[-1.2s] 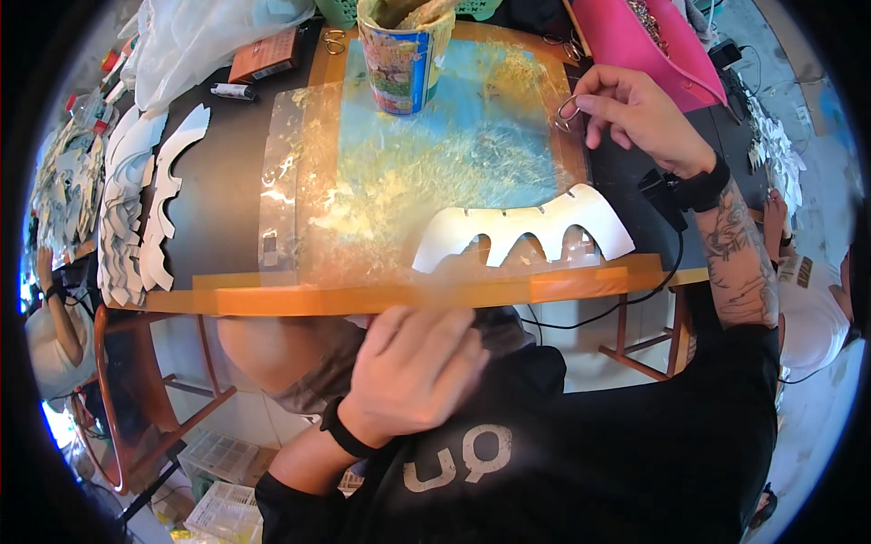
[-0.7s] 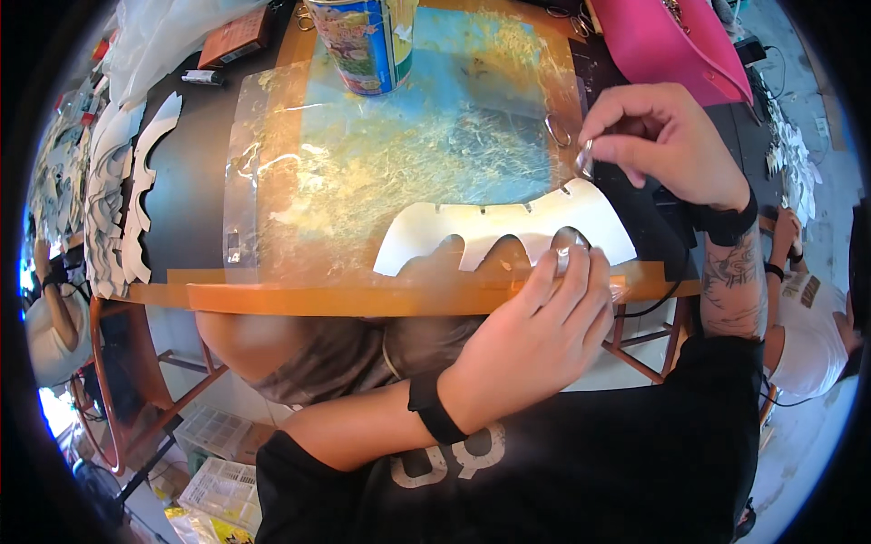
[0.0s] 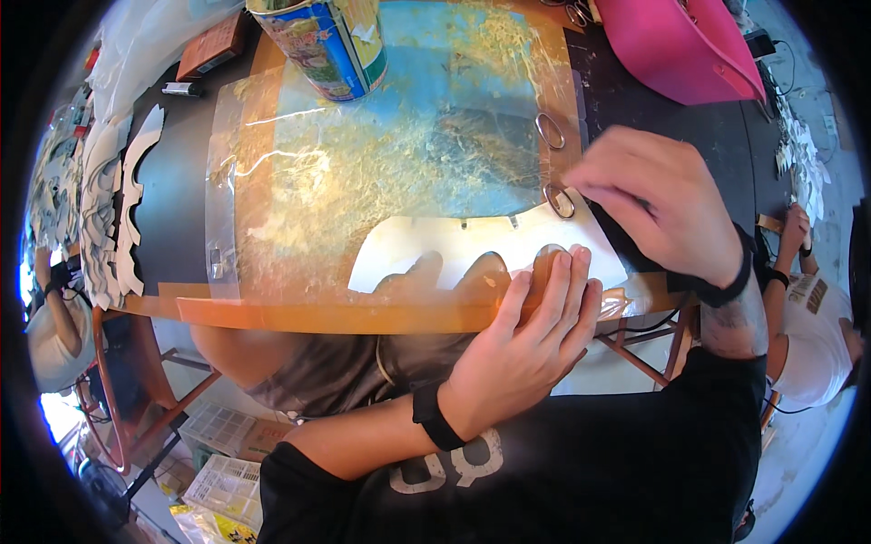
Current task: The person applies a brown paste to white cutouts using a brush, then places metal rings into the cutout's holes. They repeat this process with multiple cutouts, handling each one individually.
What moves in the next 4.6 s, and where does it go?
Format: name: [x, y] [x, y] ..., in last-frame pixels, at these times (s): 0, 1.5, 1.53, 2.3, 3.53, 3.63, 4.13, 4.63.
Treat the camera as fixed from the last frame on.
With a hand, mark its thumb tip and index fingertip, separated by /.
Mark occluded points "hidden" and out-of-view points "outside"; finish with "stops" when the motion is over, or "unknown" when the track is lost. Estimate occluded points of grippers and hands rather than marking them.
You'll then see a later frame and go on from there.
oval metal ring: [550, 131] [538, 167] [536, 191] [513, 220] stops
left hand: [570, 346]/[584, 288] [538, 349]/[547, 298] [538, 350]/[547, 299] [530, 352]/[541, 311] [506, 365]/[529, 345] [489, 375]/[515, 362] [424, 375]/[432, 365] [405, 391]/[405, 380]
right hand: [600, 197]/[575, 179] [559, 160]/[570, 145] [554, 174]/[564, 158] [584, 259]/[538, 234] [643, 95]/[620, 21] outside outside outside

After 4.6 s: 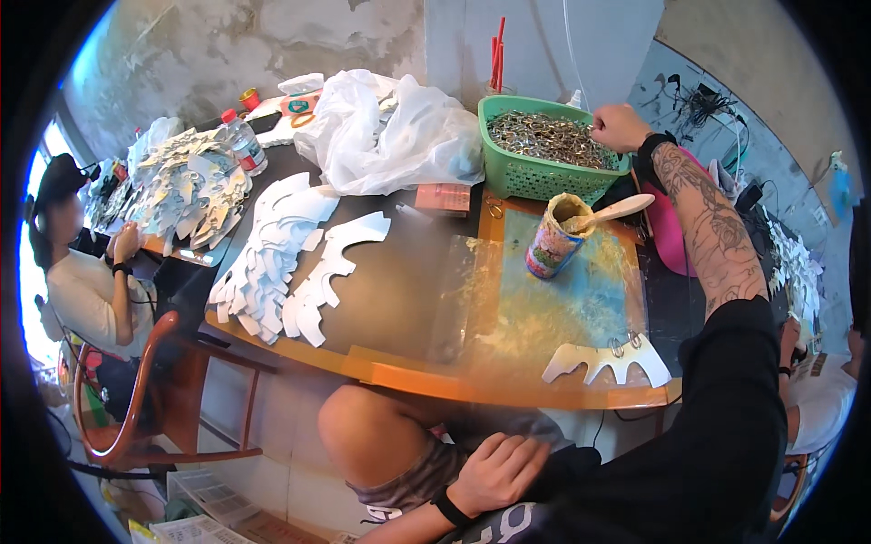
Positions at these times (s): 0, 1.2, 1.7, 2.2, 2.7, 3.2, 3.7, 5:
oval metal ring: hidden [627, 285] [608, 343] [593, 343] [593, 349] [594, 346] [594, 346] hidden
oval metal ring: hidden [622, 280] [613, 294] [613, 294] [613, 294] [613, 294] [611, 306] [574, 344]
left hand: [534, 462]/[546, 445] [549, 476]/[563, 464] [593, 447]/[602, 413] [592, 441]/[594, 397] [585, 441]/[586, 400] [581, 439]/[585, 400] [581, 431]/[588, 399] [578, 426]/[587, 400]
right hand: [595, 132]/[600, 130] [637, 287]/[641, 279] [622, 339]/[617, 332] [616, 345]/[603, 332] [620, 379]/[597, 358] [629, 350]/[616, 325] [621, 303]/[622, 290] [610, 373]/[585, 356]

